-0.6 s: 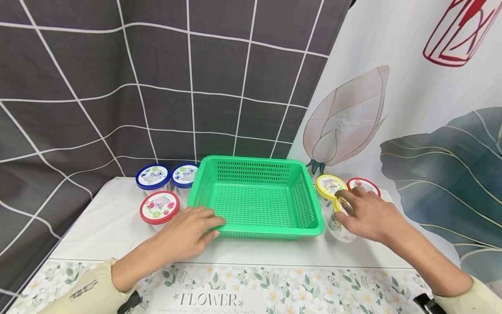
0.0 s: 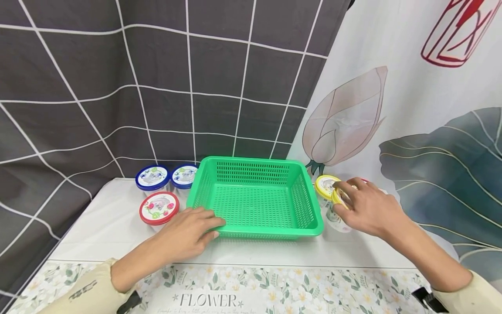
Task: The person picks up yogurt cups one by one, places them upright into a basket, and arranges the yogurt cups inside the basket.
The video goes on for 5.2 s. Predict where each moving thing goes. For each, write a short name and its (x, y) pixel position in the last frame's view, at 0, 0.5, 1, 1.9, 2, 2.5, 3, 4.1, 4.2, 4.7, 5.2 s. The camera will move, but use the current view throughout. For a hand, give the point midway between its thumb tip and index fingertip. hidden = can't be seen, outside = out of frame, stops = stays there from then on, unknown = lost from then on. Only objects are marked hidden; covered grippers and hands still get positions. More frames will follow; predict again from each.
yogurt cup with yellow lid: (340, 209) (340, 199) (336, 189) (318, 190) (316, 190) (302, 197) (293, 204) (284, 211) stops
right hand: (341, 197) (341, 186) (341, 179) (322, 180) (320, 180) (306, 186) (294, 194) (281, 205) (280, 206) (279, 210) (278, 212)

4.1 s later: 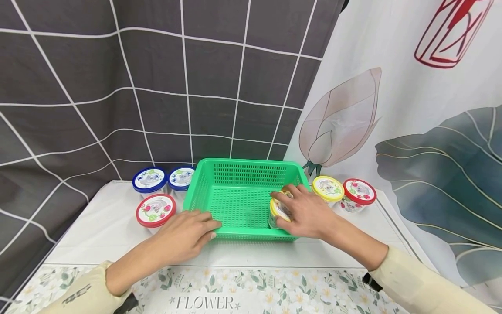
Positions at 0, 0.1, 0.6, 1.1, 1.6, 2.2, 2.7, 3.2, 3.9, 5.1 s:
right hand: (277, 206) (277, 207) (276, 211) (275, 213) (275, 214) (274, 215) (276, 212) (284, 206) (296, 201) (315, 198)

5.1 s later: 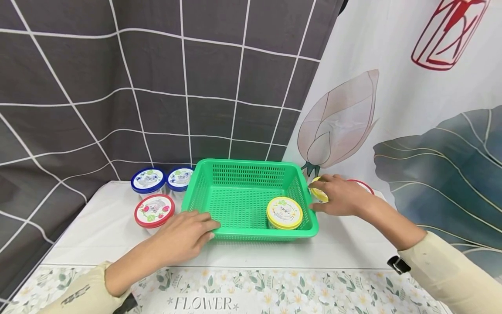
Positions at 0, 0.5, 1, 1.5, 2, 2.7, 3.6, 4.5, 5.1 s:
yogurt cup with red lid: (360, 188) (360, 188) (360, 188) (360, 188) (360, 188) (349, 196) (350, 197) (350, 198) (354, 192)
right hand: (313, 199) (321, 196) (327, 195) (337, 195) (344, 194) (350, 193) (349, 191) (351, 192) (357, 185)

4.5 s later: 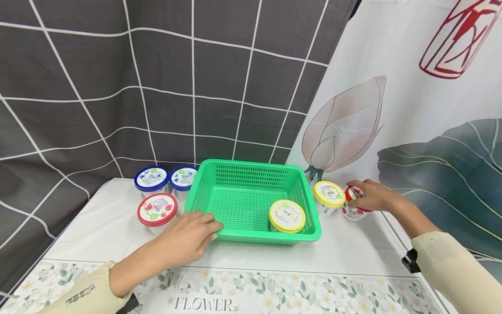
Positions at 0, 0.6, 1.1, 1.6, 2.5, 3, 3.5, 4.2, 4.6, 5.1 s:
yogurt cup with red lid: (356, 203) (361, 198) (365, 189) (362, 179) (341, 172) (333, 171) (324, 170) (306, 171) (299, 172) (291, 177)
right hand: (354, 196) (360, 190) (367, 181) (365, 171) (343, 163) (335, 163) (326, 162) (307, 162) (300, 163) (291, 170)

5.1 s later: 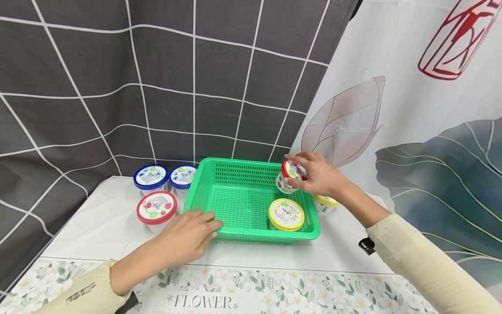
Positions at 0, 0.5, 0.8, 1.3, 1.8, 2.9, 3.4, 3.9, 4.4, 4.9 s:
yogurt cup with red lid: (291, 176) (286, 182) (283, 184) (281, 186) stops
right hand: (290, 169) (283, 176) (280, 179) (276, 180) (274, 182) (272, 185) (272, 185) (275, 185) (281, 183) (291, 182)

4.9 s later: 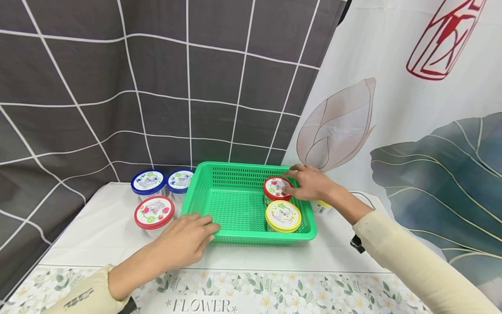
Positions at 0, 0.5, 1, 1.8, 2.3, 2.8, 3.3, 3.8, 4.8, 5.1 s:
yogurt cup with yellow lid: (322, 204) (322, 204) (322, 204) (322, 204) (322, 198) (320, 197) (319, 196) (320, 195) (321, 183) (319, 179)
right hand: (287, 183) (298, 180) (307, 179) (316, 186) (316, 189) (315, 190) (315, 190) (316, 187) (318, 174) (317, 170)

